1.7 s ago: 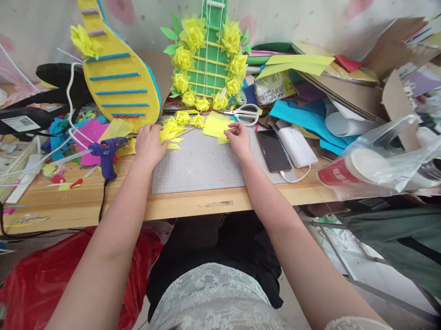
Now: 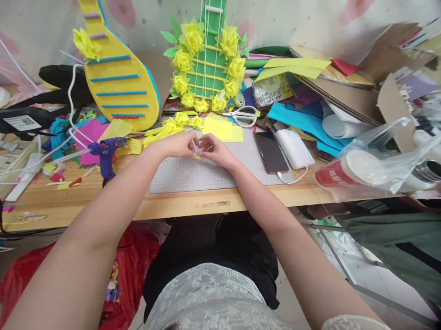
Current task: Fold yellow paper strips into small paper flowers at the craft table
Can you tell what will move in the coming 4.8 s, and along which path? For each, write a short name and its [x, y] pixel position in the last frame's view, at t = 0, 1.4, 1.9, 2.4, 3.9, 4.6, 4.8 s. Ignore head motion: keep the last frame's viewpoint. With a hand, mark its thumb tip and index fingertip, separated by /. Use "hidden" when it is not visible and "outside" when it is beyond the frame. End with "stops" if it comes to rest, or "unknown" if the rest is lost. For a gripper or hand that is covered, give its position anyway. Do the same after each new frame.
folded yellow paper strip: [197, 155] [206, 145] [207, 145] [202, 145] [199, 146] [199, 147] [201, 150]
folded yellow paper strip: hidden [160, 136] [165, 124] [195, 133] [198, 144] [199, 146] [201, 150]
left hand: [195, 157]/[198, 148] [164, 137]/[157, 135] [164, 127]/[160, 126] [196, 141]/[188, 135] [197, 137]/[192, 135] [199, 137]/[194, 135] [204, 140]/[198, 135]
right hand: [197, 154]/[200, 142] [204, 142]/[209, 142] [204, 139]/[211, 138] [200, 140]/[205, 139] [200, 139]/[204, 139] [202, 137]/[205, 138] [201, 134]/[206, 139]

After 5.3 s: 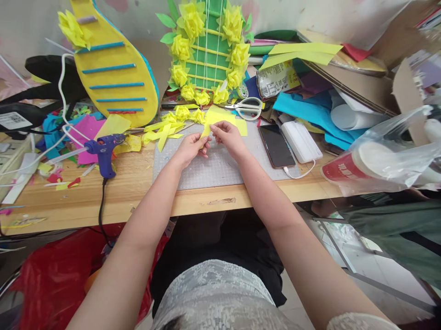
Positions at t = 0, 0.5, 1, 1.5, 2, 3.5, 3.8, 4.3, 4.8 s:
left hand: [210, 137]/[211, 140] [210, 138]/[211, 143] [211, 140]/[213, 144] [210, 139]/[214, 143] [212, 140]/[218, 145] [207, 139]/[210, 144] [204, 140]/[207, 145] [196, 135]/[200, 138] [196, 129]/[194, 137]
right hand: [207, 124]/[213, 129] [206, 124]/[212, 131] [206, 125]/[216, 134] [205, 124]/[214, 133] [205, 126]/[216, 135] [222, 114]/[218, 123] [222, 114]/[220, 125] [224, 110]/[224, 121] [224, 114]/[227, 125]

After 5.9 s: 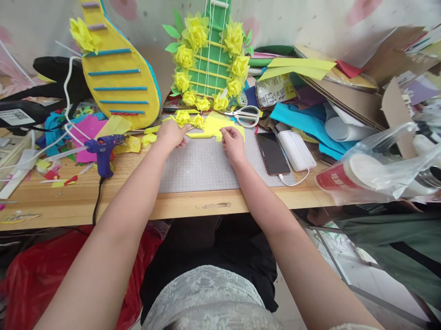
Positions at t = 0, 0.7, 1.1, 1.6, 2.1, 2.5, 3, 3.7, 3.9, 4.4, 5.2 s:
folded yellow paper strip: hidden [157, 136] [197, 144] [196, 143] [210, 134] [211, 139] [204, 145] [202, 147] [201, 145] [201, 146] [206, 139]
folded yellow paper strip: hidden hidden hidden [158, 137] [167, 133] [166, 129] [195, 142] [198, 148] [199, 146] [199, 146] hidden
left hand: [189, 128]/[184, 137] [159, 137]/[158, 133] [189, 145]/[192, 143] [193, 143]/[190, 135] [166, 140]/[165, 134] [169, 129]/[168, 123] [197, 140]/[198, 134] [201, 135]/[203, 136] [200, 134]/[203, 134] [203, 134]/[206, 136] [207, 143]/[211, 147]
right hand: [222, 129]/[222, 132] [214, 133]/[214, 132] [193, 156]/[199, 123] [198, 147]/[197, 143] [209, 141]/[211, 139] [209, 136]/[213, 139] [202, 140]/[206, 141] [201, 143]/[204, 143] [202, 142]/[204, 142] [202, 142]/[205, 144] [208, 129]/[213, 135]

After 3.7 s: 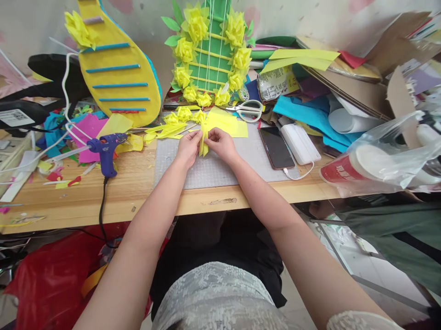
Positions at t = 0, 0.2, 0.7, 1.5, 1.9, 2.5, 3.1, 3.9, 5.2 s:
folded yellow paper strip: [205, 143] [204, 142] [204, 142] [209, 135] [210, 135] [209, 136] [210, 136] [212, 138] [212, 133]
left hand: [203, 131]/[206, 132] [203, 130]/[205, 130] [206, 130]/[209, 132] [210, 139]/[214, 143] [213, 143]/[217, 146] [212, 140]/[215, 147] [210, 140]/[212, 144] [214, 140]/[215, 144] [203, 136]/[203, 139]
right hand: [203, 140]/[207, 139] [204, 138]/[206, 138] [205, 138]/[207, 140] [211, 125]/[216, 131] [210, 128]/[216, 132] [209, 129]/[217, 133] [210, 130]/[218, 133] [208, 127]/[218, 137] [221, 118]/[222, 130]

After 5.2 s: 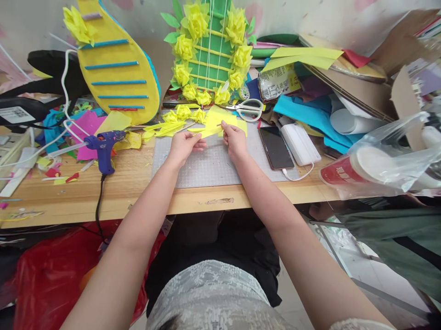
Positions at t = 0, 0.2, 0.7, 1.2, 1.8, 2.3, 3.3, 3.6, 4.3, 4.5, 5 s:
folded yellow paper strip: [210, 132] [206, 124] [206, 127] [199, 127] stops
folded yellow paper strip: hidden hidden hidden hidden hidden [164, 130] [169, 129] [171, 128] [203, 130] [205, 134] [204, 143]
left hand: [201, 134]/[201, 138] [193, 124]/[192, 125] [193, 128]/[193, 124] [193, 131]/[192, 128] [165, 112]/[163, 113] [156, 125]/[152, 124] [163, 128]/[164, 120] [165, 124]/[167, 123] [202, 138]/[197, 132] [207, 145]/[204, 139] [205, 133]/[206, 132]
right hand: [220, 116]/[220, 128] [228, 112]/[224, 122] [226, 117]/[228, 125] [225, 122]/[225, 125] [223, 123]/[224, 127] [223, 124]/[224, 127] [213, 135]/[210, 133] [210, 135]/[212, 133] [209, 134]/[215, 128] [212, 133]/[219, 126] [203, 138]/[216, 132]

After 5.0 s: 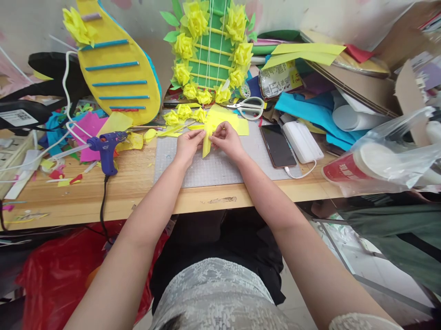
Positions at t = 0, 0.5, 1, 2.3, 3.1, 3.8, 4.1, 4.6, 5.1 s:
folded yellow paper strip: [207, 142] [206, 143] [209, 142] [209, 136] [215, 134] [212, 133] [212, 136] [218, 134] [212, 132]
left hand: [206, 132]/[207, 131] [208, 131]/[208, 132] [213, 134]/[211, 135] [210, 140]/[214, 147] [213, 141]/[215, 148] [211, 136]/[212, 145] [212, 138]/[215, 146] [213, 139]/[215, 148] [213, 135]/[214, 145]
right hand: [205, 137]/[218, 132] [206, 141]/[215, 135] [207, 131]/[215, 133] [207, 129]/[218, 136] [216, 122]/[226, 132] [213, 121]/[223, 133] [208, 128]/[223, 136] [220, 118]/[232, 131] [213, 126]/[224, 135]

